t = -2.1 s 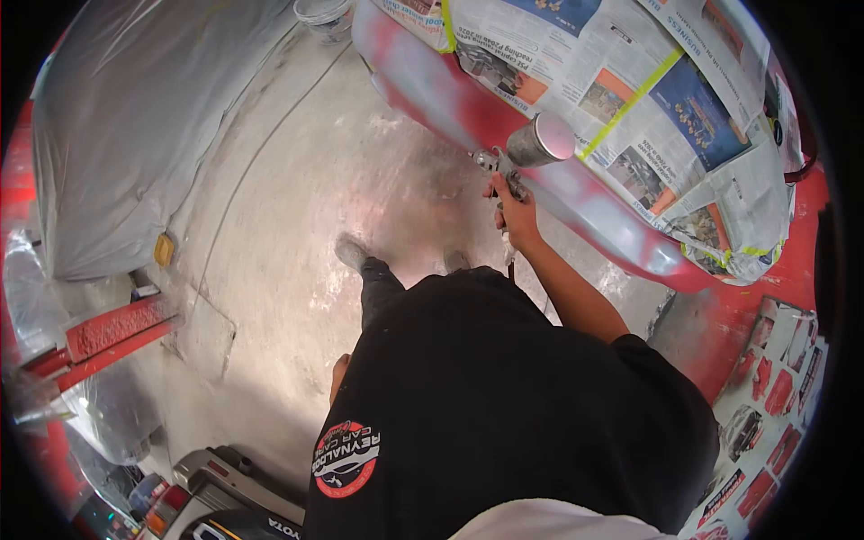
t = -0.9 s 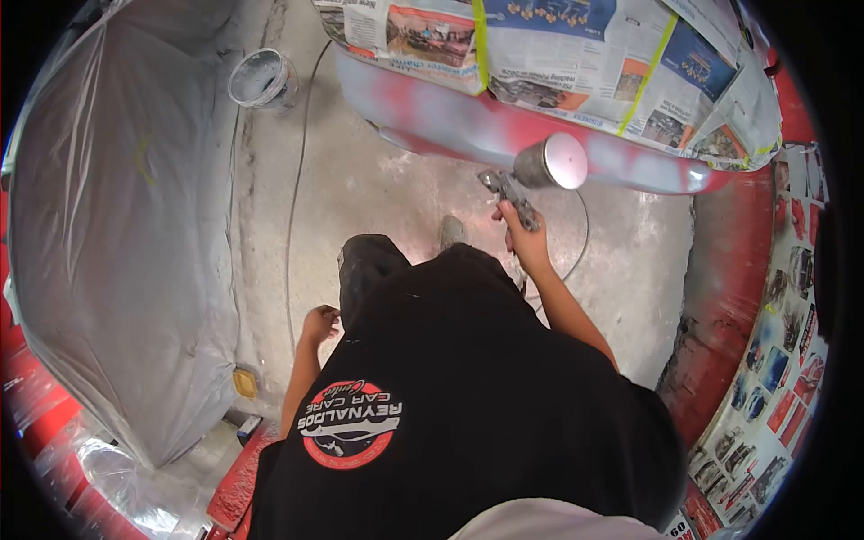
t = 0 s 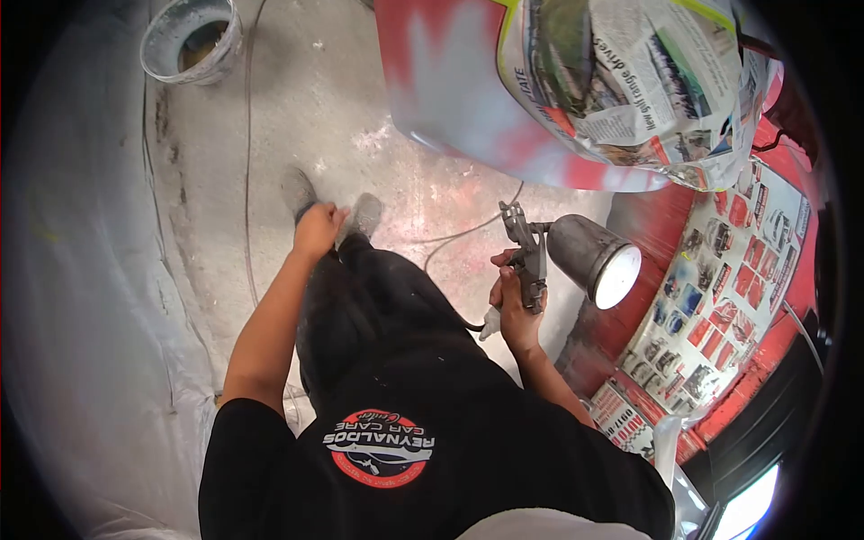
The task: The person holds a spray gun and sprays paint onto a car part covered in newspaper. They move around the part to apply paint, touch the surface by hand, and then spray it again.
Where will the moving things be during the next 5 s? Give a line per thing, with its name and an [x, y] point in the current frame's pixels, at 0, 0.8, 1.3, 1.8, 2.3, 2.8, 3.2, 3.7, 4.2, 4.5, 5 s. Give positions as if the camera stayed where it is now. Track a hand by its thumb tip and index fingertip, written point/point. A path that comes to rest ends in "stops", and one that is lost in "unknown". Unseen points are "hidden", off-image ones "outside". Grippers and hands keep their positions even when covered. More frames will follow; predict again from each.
metal spray gun with paint cup: [547, 251] [518, 248] [531, 247] [538, 250] [537, 248] [537, 247] [536, 248] [535, 250] stops
left hand: [346, 211]/[335, 220] [427, 151]/[417, 135] [463, 129]/[421, 100] [480, 140]/[433, 106] [455, 139]/[424, 115] [464, 146]/[436, 121] [444, 113]/[417, 101] [437, 112]/[421, 100] [441, 112]/[436, 104] stops
right hand: [508, 266]/[506, 255] [479, 262]/[477, 253] [494, 261]/[490, 251] [503, 264]/[500, 252] [505, 264]/[502, 250] [505, 263]/[501, 251] [505, 264]/[501, 252] [507, 264]/[498, 259] [503, 268]/[497, 260] stops

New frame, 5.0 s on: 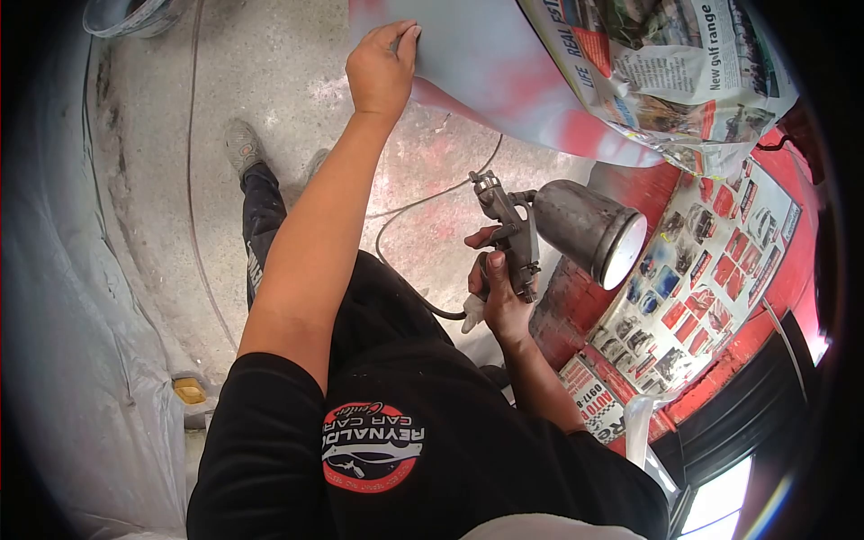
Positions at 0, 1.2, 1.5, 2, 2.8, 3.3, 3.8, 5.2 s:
left hand: [416, 30]/[411, 22] [392, 22]/[393, 23] [395, 26]/[380, 39] [423, 32]/[372, 34] [457, 65]/[417, 23] [465, 79]/[414, 30] [466, 84]/[418, 35] [375, 28]/[353, 39]
right hand: [491, 250]/[483, 234] [493, 249]/[481, 235] [487, 251]/[479, 236] [483, 247]/[474, 231] [486, 243]/[477, 228] [497, 254]/[489, 238] [501, 256]/[491, 240] [504, 263]/[494, 247]

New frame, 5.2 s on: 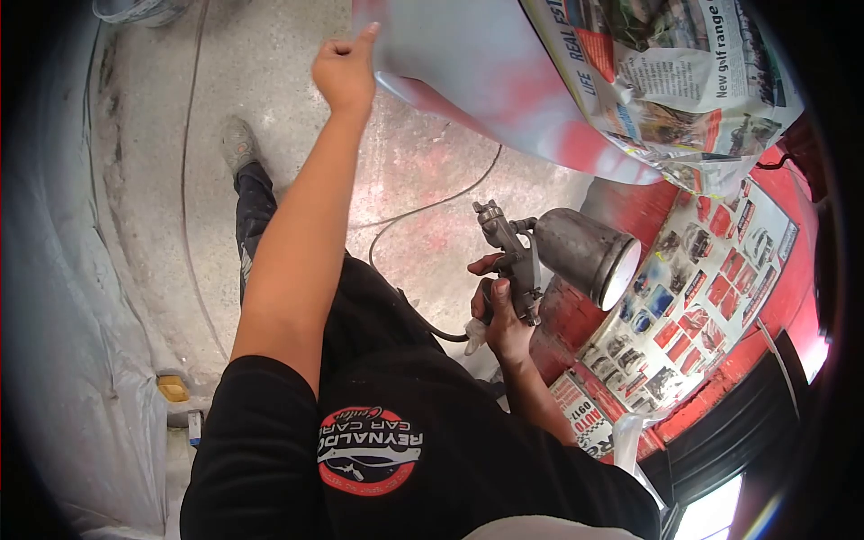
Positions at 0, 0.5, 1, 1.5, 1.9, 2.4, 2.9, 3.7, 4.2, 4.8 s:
left hand: [376, 26]/[353, 37] [421, 37]/[370, 42] [417, 35]/[382, 25] [420, 34]/[383, 21] [417, 35]/[379, 23] stops

